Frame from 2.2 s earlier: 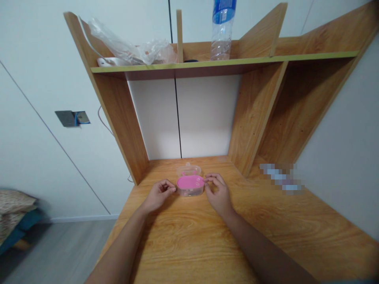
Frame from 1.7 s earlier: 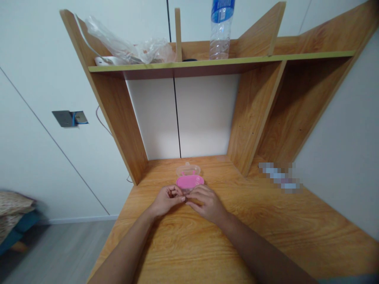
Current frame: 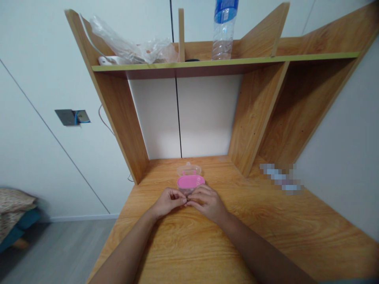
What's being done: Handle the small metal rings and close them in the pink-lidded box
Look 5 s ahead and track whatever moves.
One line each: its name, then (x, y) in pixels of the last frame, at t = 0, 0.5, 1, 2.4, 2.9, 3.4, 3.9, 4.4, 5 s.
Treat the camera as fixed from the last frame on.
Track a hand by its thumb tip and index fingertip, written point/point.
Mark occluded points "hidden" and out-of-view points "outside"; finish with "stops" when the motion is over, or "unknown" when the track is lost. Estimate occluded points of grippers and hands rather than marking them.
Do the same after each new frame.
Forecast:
small dark metal ring: (187, 199) (187, 199) (188, 200) (197, 183) stops
left hand: (188, 201)/(187, 205) (187, 203)/(185, 204) (188, 203)/(185, 204) (188, 197)/(187, 182) (177, 188)/(175, 174) (162, 195)/(162, 195) (172, 188)/(170, 190) (187, 198)/(182, 197) (187, 200)/(185, 196)
right hand: (188, 204)/(187, 200) (189, 203)/(185, 201) (190, 203)/(188, 201) (199, 182)/(200, 181) (204, 179)/(203, 176) (209, 177)/(205, 178) (209, 179)/(205, 179) (189, 201)/(182, 200) (189, 200)/(186, 197)

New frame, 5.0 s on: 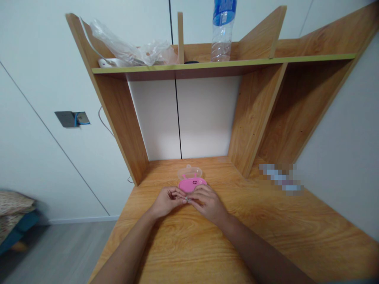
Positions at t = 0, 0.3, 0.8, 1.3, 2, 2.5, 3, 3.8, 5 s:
left hand: (187, 202)/(185, 197) (188, 202)/(188, 197) (188, 203)/(189, 200) (187, 200)/(187, 202) (187, 200)/(188, 202) (188, 204)/(189, 205) (188, 207)/(187, 206) (187, 203)/(188, 207) (189, 205)/(189, 209)
right hand: (189, 201)/(186, 199) (189, 201)/(185, 199) (189, 202)/(186, 200) (189, 201)/(184, 199) (190, 201)/(187, 199) (190, 202)/(187, 201) (188, 204)/(186, 203) (190, 202)/(187, 201) (189, 206)/(185, 206)

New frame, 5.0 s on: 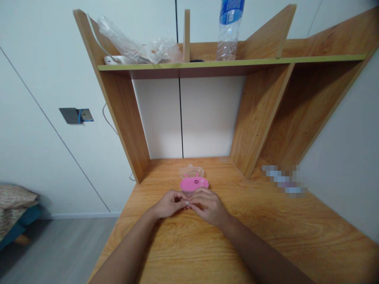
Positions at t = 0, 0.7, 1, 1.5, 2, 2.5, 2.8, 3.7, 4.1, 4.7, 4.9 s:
small silver metal ring: (188, 204) (189, 198) stops
left hand: (191, 204)/(190, 208) (190, 200)/(189, 199) (189, 200)/(188, 198) (188, 198)/(189, 196) (189, 198)/(190, 196) (189, 198)/(190, 196) (190, 199)/(191, 197) (191, 202)/(192, 201) (190, 201)/(191, 198) stops
right hand: (190, 205)/(187, 205) (192, 201)/(190, 201) (193, 199)/(191, 199) (192, 199)/(192, 196) (192, 199)/(188, 198) (191, 200)/(188, 200) (191, 200)/(189, 196) (190, 203)/(188, 197) (192, 200)/(189, 197) (192, 202)/(189, 202) (192, 201)/(189, 201)

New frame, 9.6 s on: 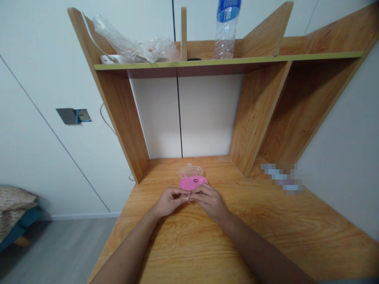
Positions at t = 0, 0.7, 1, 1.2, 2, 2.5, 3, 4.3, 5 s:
small silver metal ring: (189, 196) (189, 196) (188, 196) (188, 196) (187, 195) (187, 195) (187, 196) (181, 185) (182, 188)
left hand: (191, 199)/(193, 197) (190, 200)/(191, 195) (190, 200)/(190, 196) (190, 200)/(191, 196) (190, 200)/(191, 196) (190, 200)/(191, 196) (189, 197)/(189, 196) (182, 187)/(182, 186) (187, 194)/(180, 175)
right hand: (193, 198)/(188, 199) (192, 199)/(188, 199) (193, 198)/(189, 199) (193, 198)/(189, 199) (193, 198)/(186, 198) (193, 197)/(187, 198) (192, 196)/(190, 188) (194, 198)/(196, 177) (193, 199)/(200, 172)

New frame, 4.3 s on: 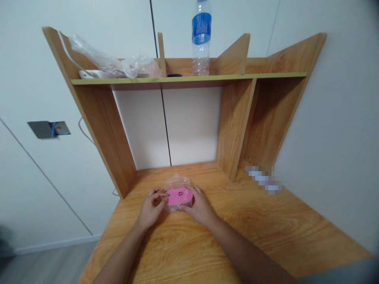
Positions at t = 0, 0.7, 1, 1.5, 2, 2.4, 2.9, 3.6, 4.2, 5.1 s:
left hand: (168, 198)/(169, 197) (174, 205)/(166, 185) (174, 205)/(159, 181) (175, 207)/(159, 181) (175, 206)/(166, 184) (174, 206)/(170, 188) stops
right hand: (181, 208)/(183, 186) (180, 209)/(186, 180) (182, 209)/(189, 177) (183, 208)/(193, 176) (184, 206)/(186, 183) (185, 205)/(181, 190) stops

